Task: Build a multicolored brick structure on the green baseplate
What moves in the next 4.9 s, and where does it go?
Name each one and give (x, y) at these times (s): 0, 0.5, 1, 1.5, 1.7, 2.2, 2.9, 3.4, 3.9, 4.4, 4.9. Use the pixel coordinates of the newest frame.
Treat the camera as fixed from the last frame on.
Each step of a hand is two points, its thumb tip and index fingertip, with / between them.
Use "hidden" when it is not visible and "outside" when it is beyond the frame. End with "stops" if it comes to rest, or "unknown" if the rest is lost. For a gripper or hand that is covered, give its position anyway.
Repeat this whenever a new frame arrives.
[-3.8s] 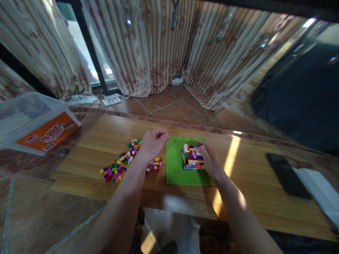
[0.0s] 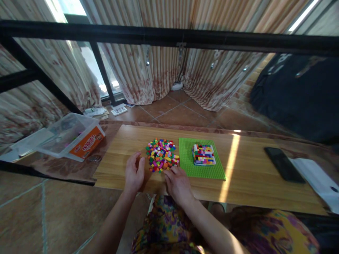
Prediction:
small white brick: hidden hidden (182, 162) (215, 153) (213, 153) (212, 153) (212, 150) (210, 149) hidden hidden hidden
left hand: (143, 158)/(142, 153) (147, 158)/(147, 154) (148, 158)/(147, 155) (148, 158)/(146, 154) (148, 158)/(146, 154) (149, 158)/(147, 154) stops
right hand: (166, 176)/(162, 175) (168, 156)/(165, 155) (182, 163)/(180, 161) (216, 156)/(213, 152) (215, 155)/(210, 150) (213, 153)/(210, 148) (212, 146)/(212, 146) (211, 147)/(210, 149) (196, 156)/(194, 153) (165, 165)/(164, 163) (169, 163)/(168, 161)

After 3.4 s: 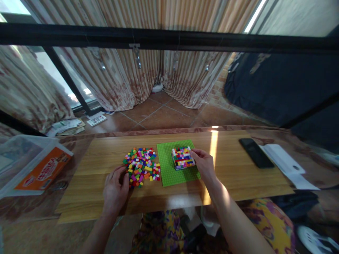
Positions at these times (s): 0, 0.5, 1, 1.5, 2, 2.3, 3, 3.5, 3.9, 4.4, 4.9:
small red brick: hidden hidden hidden hidden (192, 156) (192, 156) (186, 158) (182, 159) hidden hidden hidden
long yellow brick: hidden hidden hidden hidden (149, 169) (149, 169) (149, 169) (149, 169) (149, 168) (149, 167) (194, 162)
right hand: (190, 151)/(190, 152) (176, 164)/(174, 160) (146, 179)/(145, 176) (149, 176)/(148, 174) (192, 159)/(193, 159) (190, 158)/(192, 159) (188, 159)/(186, 159) (183, 162)/(180, 161) (149, 172)/(147, 171) (152, 169)/(149, 167) (195, 164)/(196, 164)

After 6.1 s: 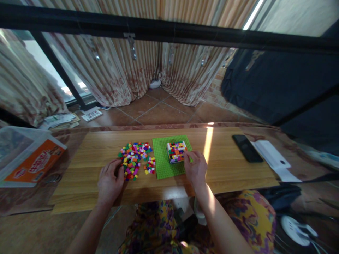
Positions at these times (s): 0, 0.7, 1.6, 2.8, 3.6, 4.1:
left hand: (123, 167)/(122, 163) (123, 167)/(122, 162) (123, 167)/(122, 163) (122, 168)/(122, 163) (123, 167)/(127, 162) (129, 163)/(131, 161)
right hand: (186, 154)/(183, 154) (178, 153)/(182, 149) (181, 150)/(187, 149) (188, 148)/(187, 146) (204, 157)/(203, 155) (204, 156)/(202, 157)

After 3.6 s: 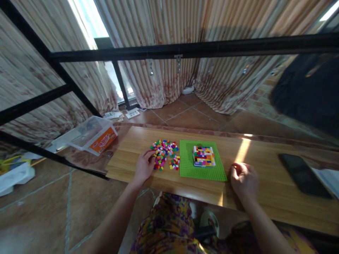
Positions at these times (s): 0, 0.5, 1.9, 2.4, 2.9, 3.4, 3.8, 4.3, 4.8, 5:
left hand: (153, 157)/(157, 154) (159, 155)/(160, 154) (208, 159)/(210, 161) (208, 162)/(208, 164) (176, 167)/(179, 162) (171, 168)/(173, 166) (173, 165)/(173, 165) (174, 162)/(174, 164) (201, 157)/(202, 155) (205, 157)/(205, 156)

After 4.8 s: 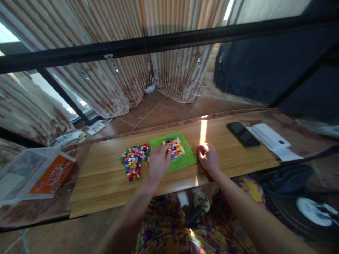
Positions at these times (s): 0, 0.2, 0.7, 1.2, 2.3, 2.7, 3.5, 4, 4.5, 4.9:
left hand: (170, 152)/(170, 149) (174, 150)/(174, 149) (174, 149)/(177, 148) (173, 149)/(177, 148) (172, 149)/(175, 140) (172, 153)/(178, 143) (147, 152)/(148, 149) (149, 152)/(150, 151) (153, 152)/(153, 151) (158, 155)/(156, 150)

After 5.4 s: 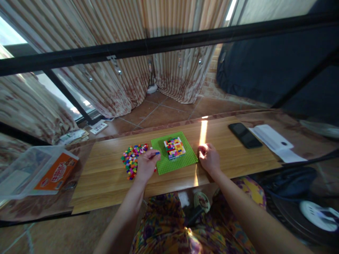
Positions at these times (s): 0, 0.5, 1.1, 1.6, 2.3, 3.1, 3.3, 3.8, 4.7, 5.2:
blue-purple brick: (157, 153) (161, 153) (142, 152) (172, 149) hidden hidden hidden hidden hidden hidden
left hand: (161, 156)/(160, 153) (164, 154)/(164, 153) (146, 152)/(147, 150) (173, 151)/(176, 149) (183, 147)/(186, 148) (185, 148)/(182, 150) (185, 146)/(182, 150) (183, 145)/(184, 148) (150, 151)/(153, 150) (128, 167)/(130, 162)

